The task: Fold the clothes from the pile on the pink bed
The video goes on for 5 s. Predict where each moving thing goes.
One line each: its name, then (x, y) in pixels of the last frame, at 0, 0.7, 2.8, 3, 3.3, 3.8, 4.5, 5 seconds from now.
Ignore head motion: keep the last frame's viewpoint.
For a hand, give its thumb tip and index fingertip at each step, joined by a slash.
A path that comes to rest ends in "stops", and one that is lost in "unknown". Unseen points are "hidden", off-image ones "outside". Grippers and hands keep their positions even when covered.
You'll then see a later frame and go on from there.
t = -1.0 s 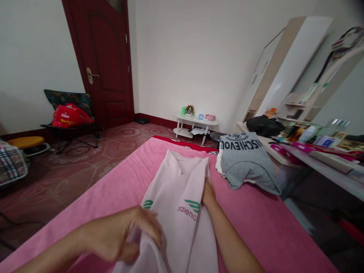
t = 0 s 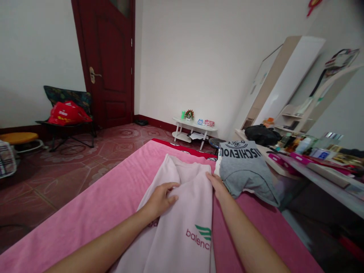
pale pink sweatshirt with green logo: (181, 214) (173, 236) (180, 192) (180, 193) (180, 192) (180, 192) (195, 143) (185, 199)
left hand: (179, 199)/(181, 186) (167, 199)/(178, 188) (163, 170)/(159, 171) (162, 174)/(159, 171) (171, 154)/(168, 144) (178, 170)/(173, 162) (181, 131)/(172, 121) (140, 198)/(150, 205)

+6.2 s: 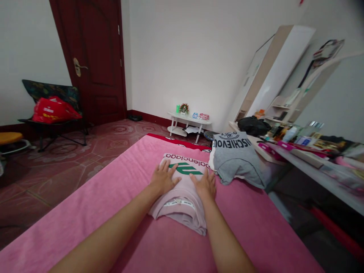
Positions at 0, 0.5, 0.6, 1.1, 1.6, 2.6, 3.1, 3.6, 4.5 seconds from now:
pale pink sweatshirt with green logo: (183, 188) (198, 196) (213, 195) (250, 216) (257, 222) (244, 193) (244, 193) (244, 193) (247, 210)
left hand: (180, 177)/(176, 164) (186, 183)/(179, 170) (200, 183)/(192, 169) (235, 216)/(222, 196) (214, 193)/(208, 182) (189, 184)/(188, 186) (189, 190)/(191, 192) stops
right hand: (193, 175)/(207, 168) (215, 184)/(222, 172) (232, 184)/(240, 171) (271, 214)/(269, 204) (225, 186)/(225, 177) unknown

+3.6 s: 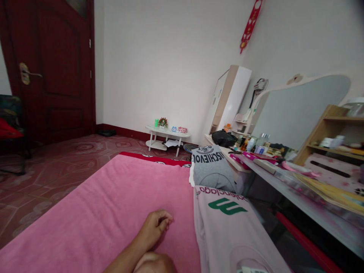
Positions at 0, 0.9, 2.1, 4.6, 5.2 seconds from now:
pale pink sweatshirt with green logo: (232, 227) (227, 225) (197, 210) (139, 271) (126, 208)
left hand: (170, 219)/(172, 221) (170, 218)/(173, 220) (139, 161)/(127, 161) unknown
right hand: outside (229, 210)/(232, 213) (258, 203)/(260, 201) (198, 252)/(190, 212) unknown

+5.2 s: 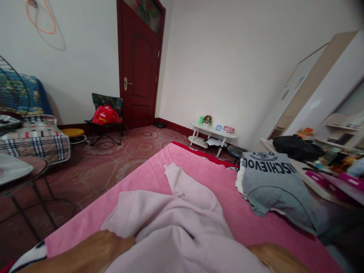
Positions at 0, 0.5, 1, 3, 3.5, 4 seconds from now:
pale pink sweatshirt with green logo: (181, 184) (176, 158) (174, 161) (164, 181) (158, 179) (159, 177)

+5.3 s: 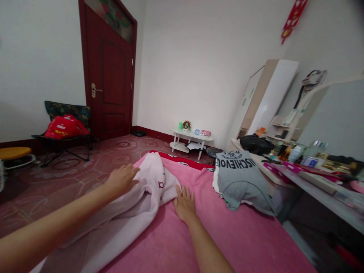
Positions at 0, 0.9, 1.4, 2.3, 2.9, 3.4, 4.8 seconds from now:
pale pink sweatshirt with green logo: (132, 205) (128, 195) stops
gray T-shirt with black lettering: (242, 179) (242, 179) (216, 195) (158, 233) (183, 232) (172, 229) (173, 245)
left hand: (141, 183)/(140, 172) (156, 195)/(157, 180) (157, 193)/(157, 180) (154, 190)/(155, 182) (169, 207)/(174, 194) (162, 206)/(162, 199) (120, 209)/(125, 206)
right hand: (176, 199)/(177, 185) (242, 179)/(250, 171) unknown

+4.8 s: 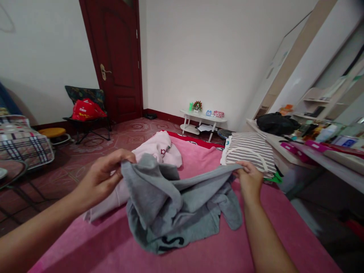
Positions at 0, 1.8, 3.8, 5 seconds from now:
gray T-shirt with black lettering: (179, 203) (178, 206) (151, 162) (146, 155)
black and white striped shirt: (250, 152) (250, 152) (250, 152) (179, 196)
left hand: (130, 167)/(134, 166) (156, 186)/(161, 175) (144, 166)/(146, 156) (158, 175)/(169, 171)
right hand: (236, 168)/(236, 164) (211, 196)/(212, 171) unknown

